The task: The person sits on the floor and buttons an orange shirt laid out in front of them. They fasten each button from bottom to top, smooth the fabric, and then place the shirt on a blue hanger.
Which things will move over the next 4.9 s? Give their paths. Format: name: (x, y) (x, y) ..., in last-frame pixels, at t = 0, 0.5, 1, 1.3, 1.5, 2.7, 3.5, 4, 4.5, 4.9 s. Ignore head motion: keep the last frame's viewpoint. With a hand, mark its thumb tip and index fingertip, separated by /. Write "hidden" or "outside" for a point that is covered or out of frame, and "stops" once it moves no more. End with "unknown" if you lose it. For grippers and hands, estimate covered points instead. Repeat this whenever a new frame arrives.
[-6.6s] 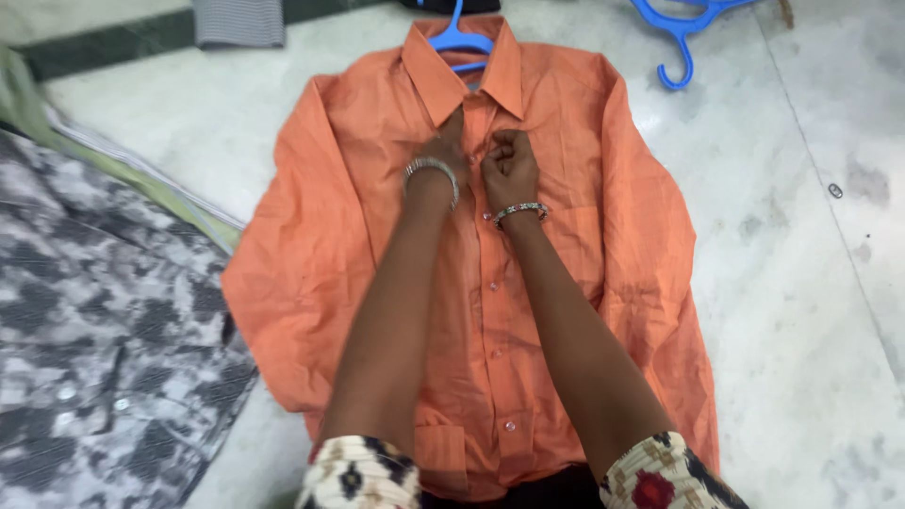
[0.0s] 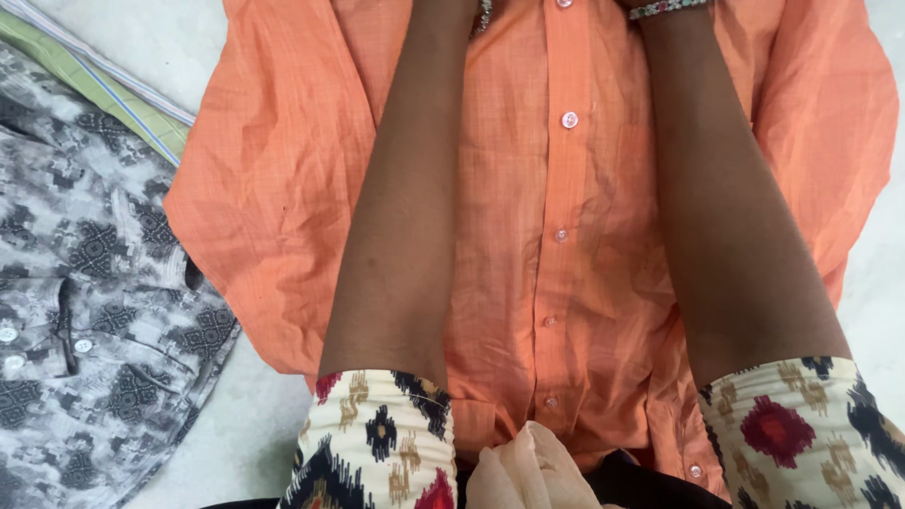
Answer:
orange button-up shirt: hidden hidden (530, 195) (532, 220) (535, 239) (541, 264) (534, 237) (511, 230) (524, 204) (521, 221)
blue plastic hanger: hidden hidden hidden outside outside (511, 8) outside outside stops

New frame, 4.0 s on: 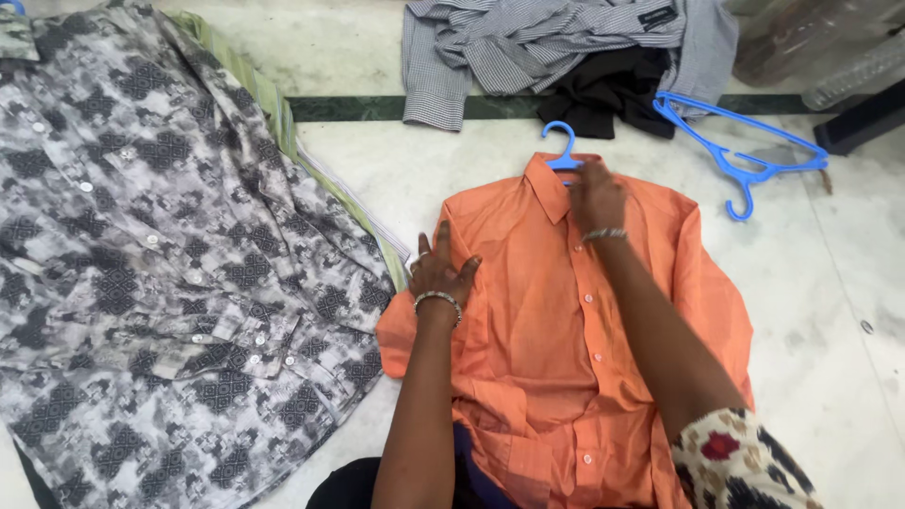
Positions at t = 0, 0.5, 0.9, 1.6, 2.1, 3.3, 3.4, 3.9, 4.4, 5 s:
orange button-up shirt: (573, 325) (579, 312) (577, 322) (613, 333) (618, 356) (623, 364) (623, 356) (616, 348) (605, 317) (609, 321)
left hand: (482, 259)/(441, 222) (523, 304)/(513, 278) (530, 368)/(529, 319) outside/(561, 463) (550, 499)/(554, 462) (493, 463)/(479, 420) (476, 478)/(470, 443) (474, 349)/(458, 351) (479, 285)/(441, 254) (442, 291)/(418, 255)
right hand: (572, 189)/(575, 173) (529, 251)/(554, 216) (565, 252)/(581, 229) (622, 418)/(644, 365) (580, 427)/(580, 399) (564, 418)/(558, 376) (566, 430)/(555, 397) (554, 399)/(558, 387) (507, 307)/(524, 274) (556, 340)/(559, 321)

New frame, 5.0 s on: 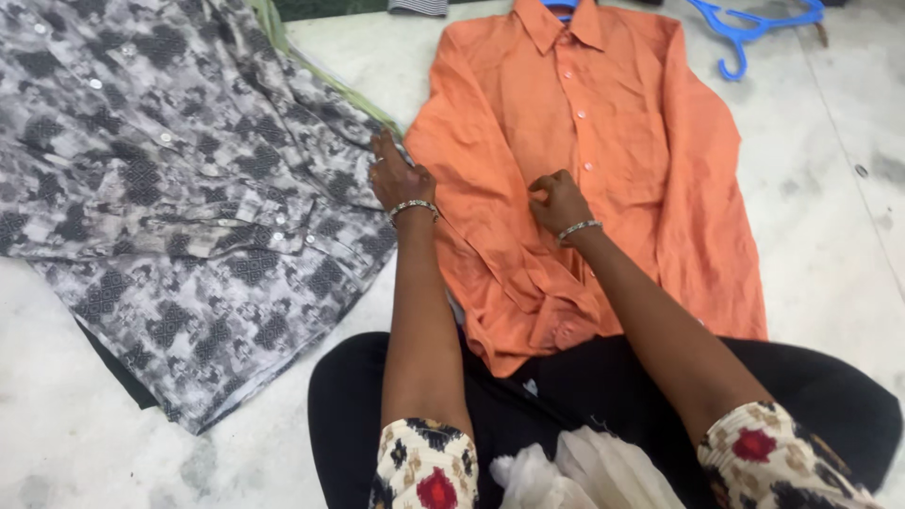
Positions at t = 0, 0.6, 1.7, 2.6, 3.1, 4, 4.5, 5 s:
orange button-up shirt: (580, 177) (586, 173) (565, 197) (599, 189) (609, 182) (593, 181) (598, 182) (594, 205)
left hand: (420, 168)/(392, 132) (517, 294)/(512, 206) (661, 329)/(637, 321) (574, 343)/(554, 300) (569, 350)/(541, 293) (525, 267)/(498, 221) (513, 229)/(500, 183) (518, 294)/(514, 282)
right hand: (533, 206)/(534, 189) (545, 270)/(565, 204) (639, 234)/(643, 204) (588, 241)/(589, 224) (562, 225)/(553, 218) (576, 224)/(575, 217) (576, 211)/(586, 166) (589, 249)/(574, 224)

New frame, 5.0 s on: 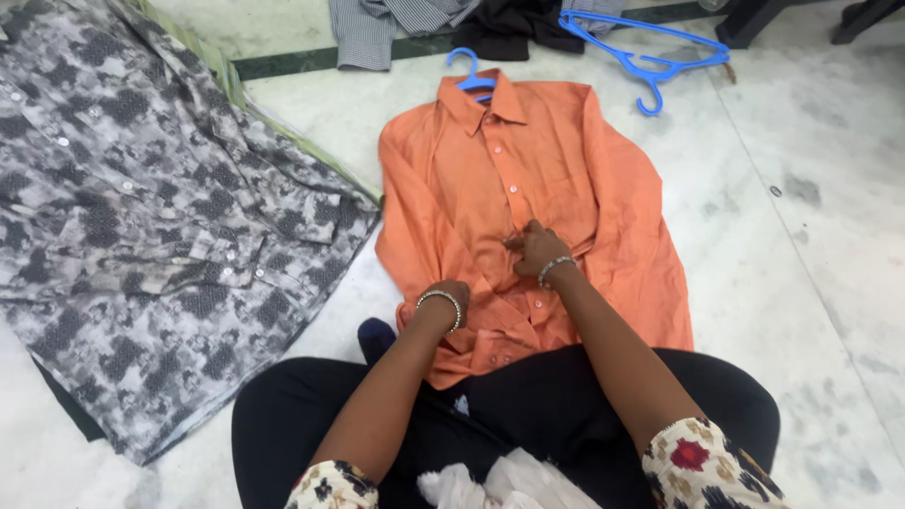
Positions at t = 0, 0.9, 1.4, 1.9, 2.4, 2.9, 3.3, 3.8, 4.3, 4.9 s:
orange button-up shirt: (523, 226) (520, 233) (517, 214) (507, 214) (496, 217) (485, 229) (402, 238) (301, 255) (245, 260) (162, 254)
blue plastic hanger: (474, 81) (474, 81) (452, 86) (455, 77) (447, 55) (434, 61) (300, 65) (120, 98) outside outside
left hand: (458, 309)/(456, 299) (410, 216)/(382, 199) (401, 201)/(370, 173) (405, 199)/(378, 188) (378, 195)/(377, 188) (374, 202)/(353, 200) (273, 230)/(259, 235) (155, 273)/(147, 287) (188, 326)/(188, 318) (86, 345)/outside
right hand: (520, 266)/(508, 244) (515, 142)/(518, 142) (487, 104)/(502, 80) (492, 95)/(503, 78) (491, 72)/(490, 38) (474, 66)/(483, 53) (353, 63)/(356, 47) (190, 81)/(192, 65) (89, 92)/(82, 76) (30, 107)/(34, 89)

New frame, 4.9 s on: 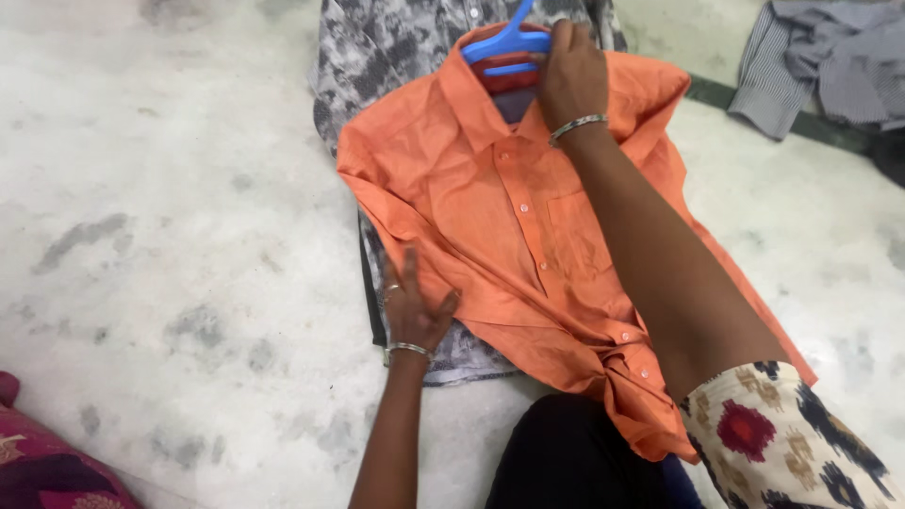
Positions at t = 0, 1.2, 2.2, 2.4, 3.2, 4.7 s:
orange button-up shirt: (544, 233) (543, 225) (523, 250) (532, 243) (568, 291) (639, 378)
blue plastic hanger: (508, 41) (478, 46) (478, 46) (484, 46) (507, 141) (616, 188)
left hand: (456, 287)/(407, 245) (471, 282)/(446, 246) (457, 312)/(431, 276) (463, 326)/(438, 291) (527, 395)/(507, 367) (507, 336)/(464, 316)
right hand: (538, 51)/(557, 36) (582, 270)/(588, 242) (561, 128)/(566, 124) (503, 78)/(506, 41) (542, 156)/(542, 129) (637, 181)/(652, 154)

